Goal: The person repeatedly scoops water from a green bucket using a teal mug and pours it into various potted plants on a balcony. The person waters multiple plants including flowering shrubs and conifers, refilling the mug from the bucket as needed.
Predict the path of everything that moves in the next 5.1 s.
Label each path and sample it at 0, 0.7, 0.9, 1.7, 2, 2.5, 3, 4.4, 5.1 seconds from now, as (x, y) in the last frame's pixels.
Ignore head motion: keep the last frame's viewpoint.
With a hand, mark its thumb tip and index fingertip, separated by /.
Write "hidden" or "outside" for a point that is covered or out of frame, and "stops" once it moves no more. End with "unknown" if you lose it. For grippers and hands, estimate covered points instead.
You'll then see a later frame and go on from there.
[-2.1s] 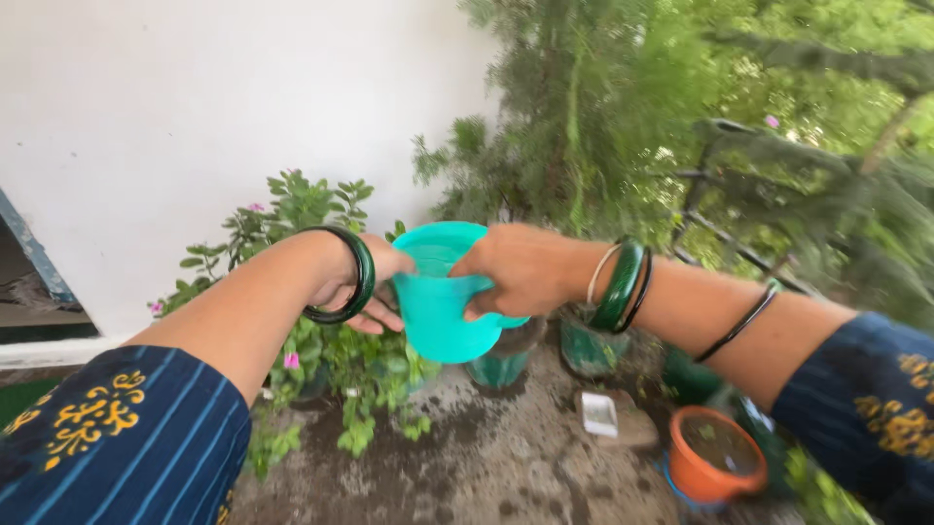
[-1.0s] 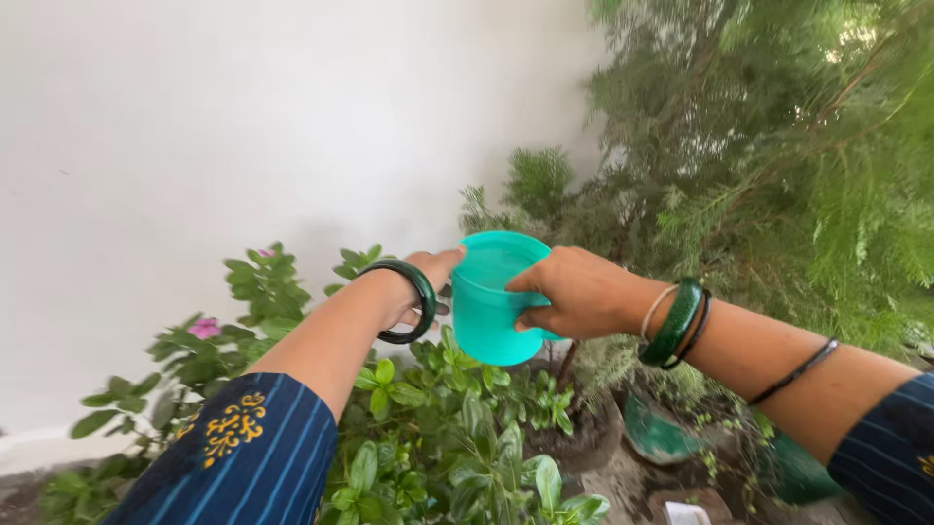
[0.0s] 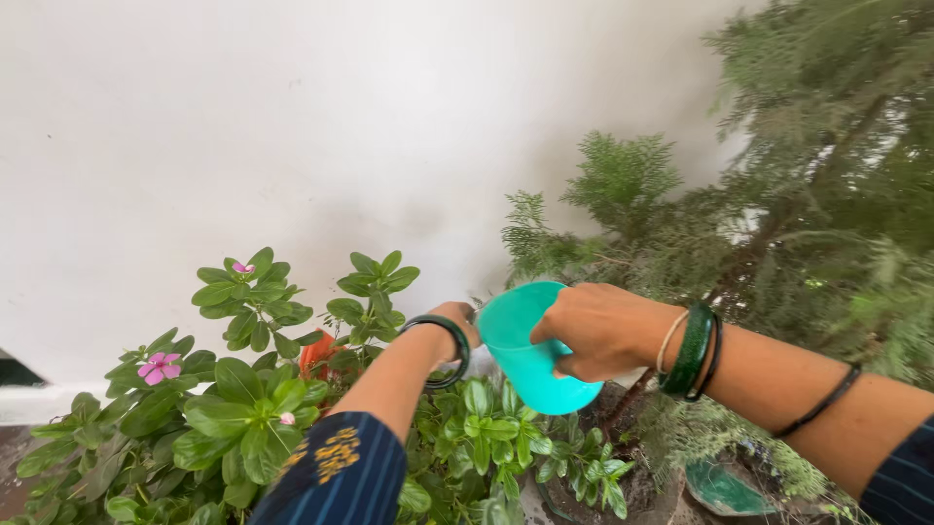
teal plastic mug: (537, 350) (541, 364) (541, 361) (585, 293) (588, 314) (599, 311) (610, 289) (633, 273) (643, 262)
left hand: (469, 342)/(472, 321) (464, 370)/(477, 356) (460, 360)/(481, 341) (547, 266)/(547, 297) (561, 283)/(555, 320) (568, 278)/(563, 316) (582, 258)/(570, 289) (607, 237)/(590, 273) (619, 228)/(602, 263)
right hand: (569, 373)/(550, 354) (559, 366)/(530, 356) (557, 364)/(527, 350) (599, 291)/(609, 274) (601, 304)/(610, 288) (608, 294)/(612, 287) (616, 269)/(617, 263) (644, 247)/(644, 246) (651, 241)/(652, 236)

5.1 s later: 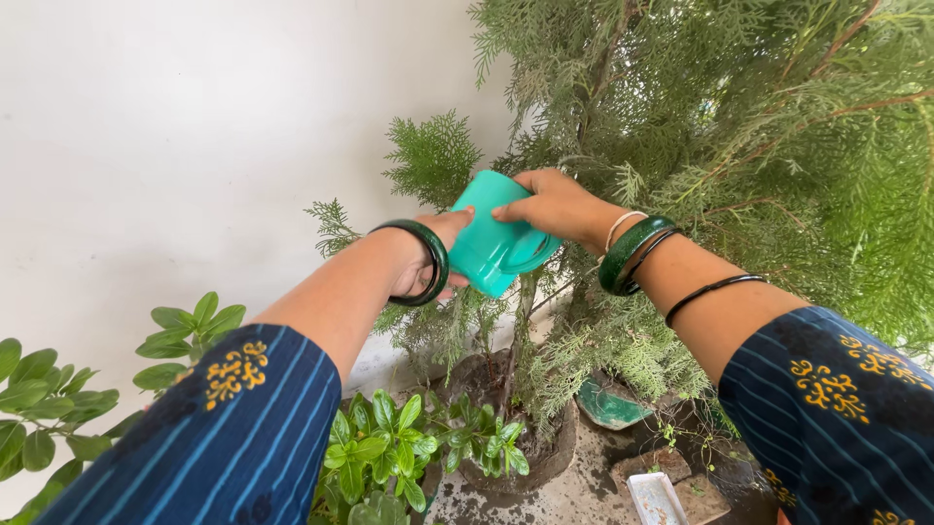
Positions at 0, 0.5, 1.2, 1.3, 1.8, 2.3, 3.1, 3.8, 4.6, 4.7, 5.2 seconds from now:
teal plastic mug: (498, 233) (540, 296) (534, 323) (522, 317) (467, 367) (585, 402) (900, 406) (873, 358) (793, 329) (798, 329) (797, 321)
left hand: (470, 208)/(468, 242) (493, 190)/(486, 256) (466, 282)/(465, 301) (451, 282)/(456, 299) (381, 322)/(381, 339) (506, 350)/(502, 361) (783, 387)/(742, 382) (799, 344)/(778, 341) (743, 323)/(724, 306) (745, 321)/(728, 307) (744, 316)/(735, 309)
right hand: (497, 214)/(500, 210) (547, 292)/(543, 270) (563, 328)/(553, 292) (559, 322)/(548, 277) (524, 363)/(475, 270) (638, 432)/(625, 406) (921, 404)/(894, 385) (854, 333)/(838, 309) (772, 307)/(773, 300) stops

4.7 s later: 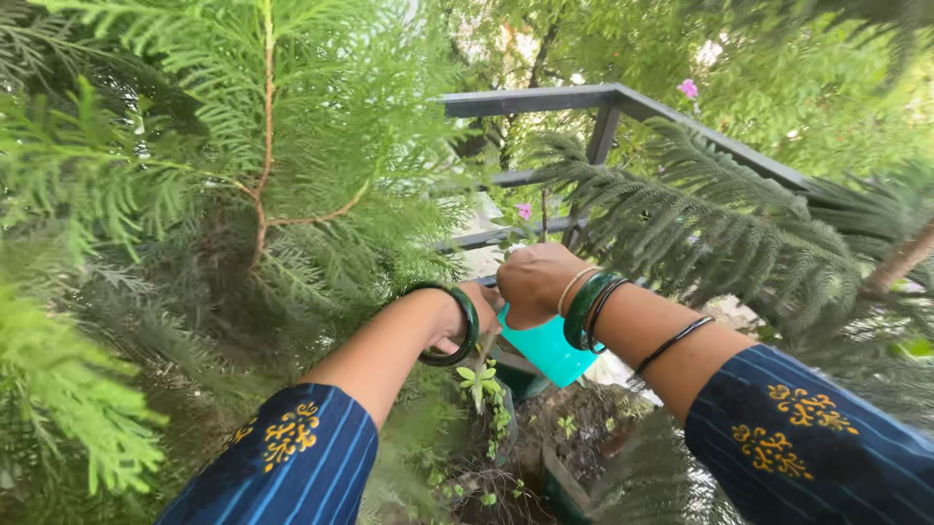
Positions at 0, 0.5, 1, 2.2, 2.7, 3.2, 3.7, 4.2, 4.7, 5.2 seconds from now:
teal plastic mug: (552, 343) (561, 327) (592, 263) (482, 357) (398, 418) outside outside outside outside outside
left hand: (500, 331)/(500, 307) (503, 323)/(512, 307) (497, 329)/(517, 302) (441, 327)/(444, 292) (325, 368)/(361, 334) (116, 445)/(177, 402) outside outside outside outside
right hand: (517, 316)/(527, 300) (527, 303)/(530, 294) (545, 302)/(537, 288) (466, 332)/(480, 313) (361, 409)/(364, 387) outside/(202, 472) outside outside outside outside

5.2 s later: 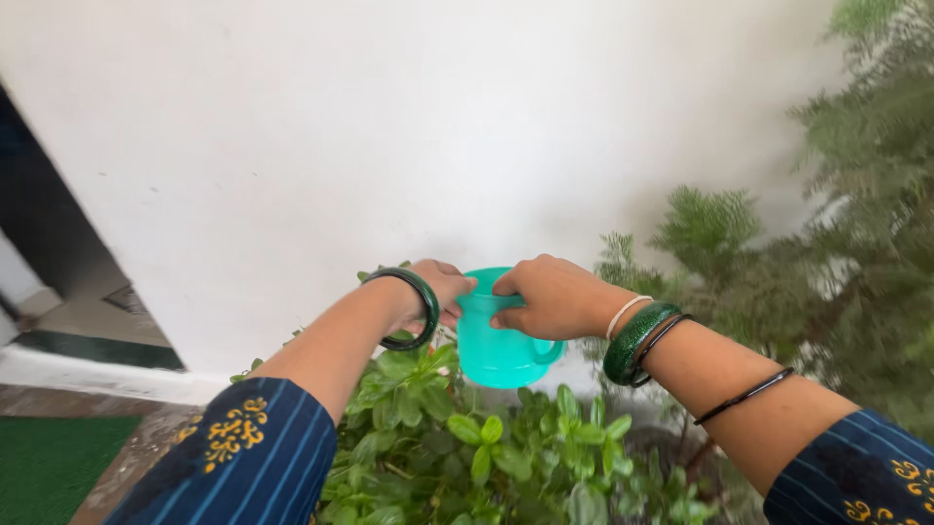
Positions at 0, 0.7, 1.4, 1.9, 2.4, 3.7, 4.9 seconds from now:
teal plastic mug: (501, 330) (457, 498) outside hidden hidden hidden hidden
left hand: (473, 280)/(467, 289) (424, 428)/(428, 383) outside unknown
right hand: (500, 324)/(511, 311) (445, 519)/(473, 486) outside unknown

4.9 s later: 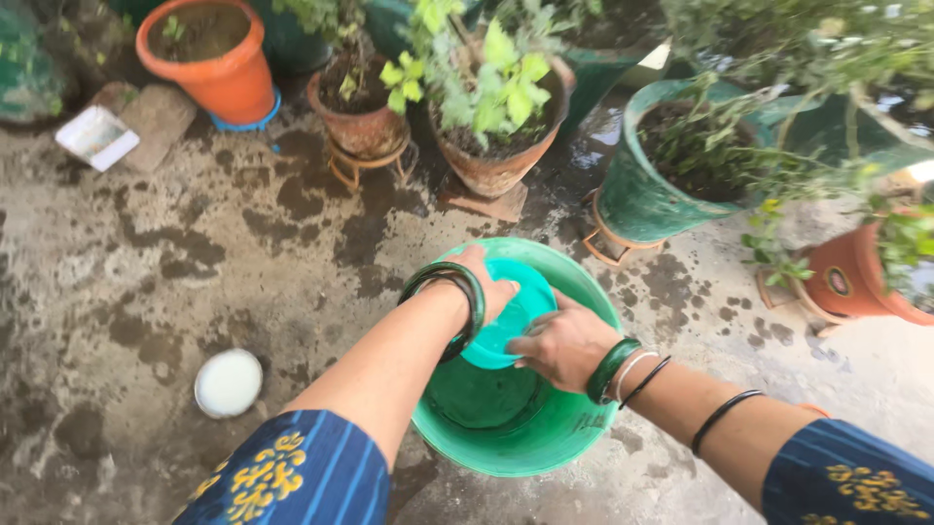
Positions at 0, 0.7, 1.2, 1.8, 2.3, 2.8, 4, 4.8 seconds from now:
teal plastic mug: (505, 312) (716, 182) (848, 155) (861, 162) (893, 126) (922, 109) (925, 106) (922, 84)
left hand: (512, 286)/(476, 251) (671, 158)/(638, 155) (671, 191)/(678, 182) (776, 178)/(770, 148) (803, 147)/(803, 116) (821, 138)/(824, 97) (851, 130)/(837, 78) (905, 47)/(842, 79)
right hand: (521, 364)/(512, 352) (747, 238)/(741, 224) (862, 197)/(842, 182) (877, 197)/(854, 178) (902, 153)/(881, 126) (933, 120)/(912, 83) outside/(914, 68) outside/(927, 44)

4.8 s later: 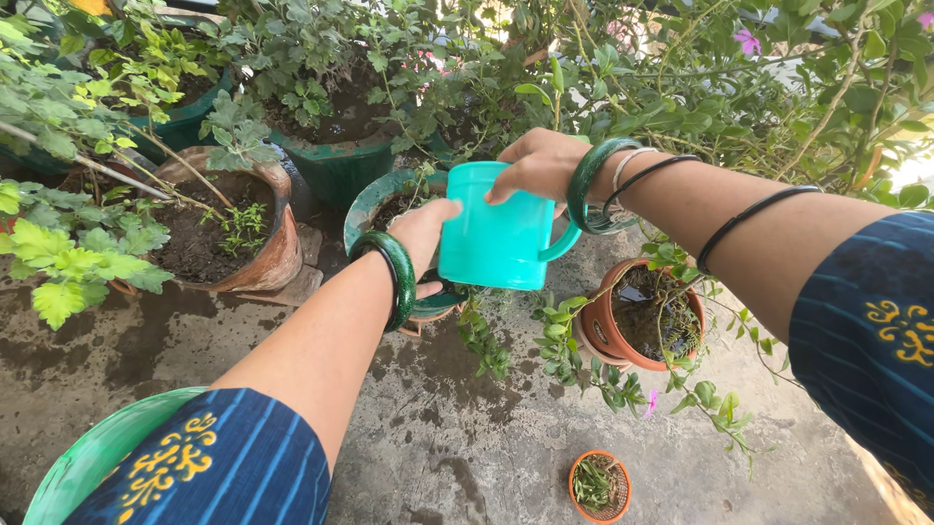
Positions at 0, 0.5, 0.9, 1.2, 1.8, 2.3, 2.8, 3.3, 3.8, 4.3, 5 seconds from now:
teal plastic mug: (498, 227) (460, 222) (456, 212) (457, 207) (437, 204) (265, 381) (190, 523) (264, 508) (270, 466) (229, 472) (188, 502)
green plastic bucket: (131, 455) (131, 455) (131, 455) (131, 455) (131, 455) (131, 455) (131, 455) outside outside (226, 500) (230, 495)
left hand: (461, 205)/(457, 216) (402, 185)/(412, 213) (374, 174)/(398, 209) (369, 166)/(399, 203) (368, 183)/(378, 210) (205, 375)/(213, 372) outside outside/(104, 509) outside/(103, 494) (88, 499)/(98, 470) (114, 471)/(111, 446)
right hand: (492, 199)/(497, 189) (459, 180)/(460, 179) (464, 155)/(475, 172) (471, 142)/(471, 161) (441, 191)/(452, 168) (247, 380)/(262, 341) outside/(187, 492) (238, 517)/(250, 475) (261, 486)/(250, 454) (266, 477)/(248, 477) (225, 509)/(210, 498)

